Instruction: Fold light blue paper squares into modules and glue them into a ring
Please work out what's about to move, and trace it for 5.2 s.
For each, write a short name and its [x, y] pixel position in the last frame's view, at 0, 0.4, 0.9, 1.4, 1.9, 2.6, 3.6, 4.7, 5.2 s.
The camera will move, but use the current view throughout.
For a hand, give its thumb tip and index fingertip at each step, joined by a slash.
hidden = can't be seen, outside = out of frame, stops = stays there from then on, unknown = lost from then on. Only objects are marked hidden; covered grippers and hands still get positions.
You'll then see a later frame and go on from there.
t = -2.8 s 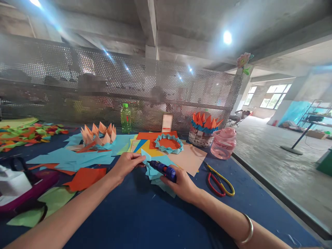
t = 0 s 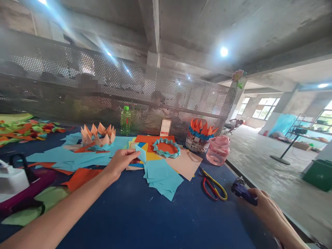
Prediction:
blue hot glue gun: [244, 192] [249, 201] stops
folded light blue paper module: [141, 154] [142, 155] [141, 154] [146, 152] [156, 174] [161, 186] [161, 187] [162, 188] [161, 189]
light blue origami ring: [167, 148] [167, 148] [166, 147] [145, 178] [152, 183] [147, 179] [152, 182] [155, 182] [155, 182]
left hand: [143, 153]/[142, 155] [144, 155]/[144, 157] [144, 154]/[144, 157] [147, 153]/[149, 156] [156, 174]/[147, 184] [159, 185]/[146, 194] [160, 187]/[147, 195] [161, 190]/[148, 195] [161, 196]/[160, 202]
right hand: [238, 196]/[243, 195] [201, 171]/[200, 164] [171, 155]/[170, 155] [165, 184]/[162, 185] [163, 203]/[162, 197] [166, 207]/[167, 216] [163, 204]/[165, 202] [160, 200]/[167, 202] [160, 200]/[167, 202]

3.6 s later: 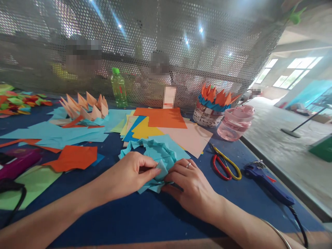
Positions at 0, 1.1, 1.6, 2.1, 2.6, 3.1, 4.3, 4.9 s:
folded light blue paper module: [161, 169] [162, 169] [161, 171] [160, 171] [161, 171] [161, 172] [161, 180] [164, 181]
left hand: [160, 170]/[143, 180] [161, 173]/[144, 180] [161, 181]/[159, 187] [161, 181]/[164, 180] [157, 180]/[168, 166] [159, 182]/[169, 164] [158, 186]/[155, 192] [161, 184]/[158, 186]
right hand: [164, 187]/[166, 184] [160, 182]/[169, 183] [161, 182]/[169, 183] [160, 183]/[167, 182] [161, 181]/[166, 178] [162, 187]/[166, 178] [163, 186]/[166, 187] [160, 205]/[163, 183]

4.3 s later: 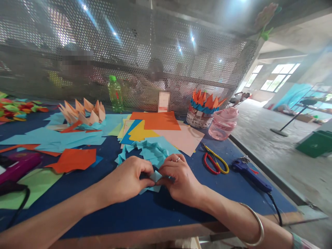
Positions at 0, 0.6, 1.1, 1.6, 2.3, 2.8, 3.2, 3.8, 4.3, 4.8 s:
folded light blue paper module: [156, 177] [159, 177] [157, 181] [159, 181] [161, 170] [162, 148] [163, 135] [163, 123] stops
light blue origami ring: [146, 164] [147, 166] [145, 165] [145, 166] [138, 165] [158, 108] [157, 121] [160, 122] stops
left hand: [154, 181]/[151, 186] [156, 178]/[154, 180] [153, 193]/[153, 182] [152, 186]/[150, 188] [142, 138]/[142, 146] [127, 127]/[131, 128] [134, 134]/[137, 138] [141, 144]/[145, 146] [151, 148]/[150, 135] [147, 144]/[149, 139]
right hand: [158, 181]/[161, 182] [155, 198]/[158, 178] [155, 190]/[158, 182] [156, 189]/[159, 185] [155, 180]/[156, 177] [165, 119]/[166, 117] [161, 129]/[164, 127] [168, 148]/[167, 149] [168, 151]/[166, 147] [168, 151]/[166, 147]

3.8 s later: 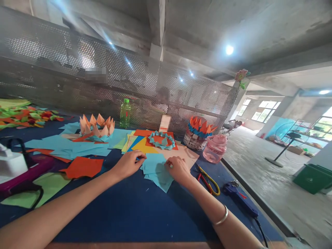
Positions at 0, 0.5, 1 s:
left hand: [145, 158]/[148, 160] [152, 163]/[152, 152] [150, 159]/[152, 155]

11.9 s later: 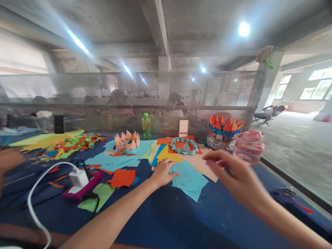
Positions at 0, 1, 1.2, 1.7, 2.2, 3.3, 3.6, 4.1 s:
left hand: [178, 173]/[177, 165] [179, 174]/[179, 161] [179, 175]/[179, 161] [181, 165]/[179, 169] [181, 168]/[180, 166] [185, 171]/[185, 168] [185, 170]/[186, 168] [187, 176]/[185, 172]
right hand: [202, 166]/[198, 163] [186, 170]/[189, 163] [188, 170]/[190, 165] [192, 160]/[190, 159] [189, 173]/[187, 169] [188, 168]/[189, 167] [188, 168]/[189, 175] [188, 169]/[191, 176]

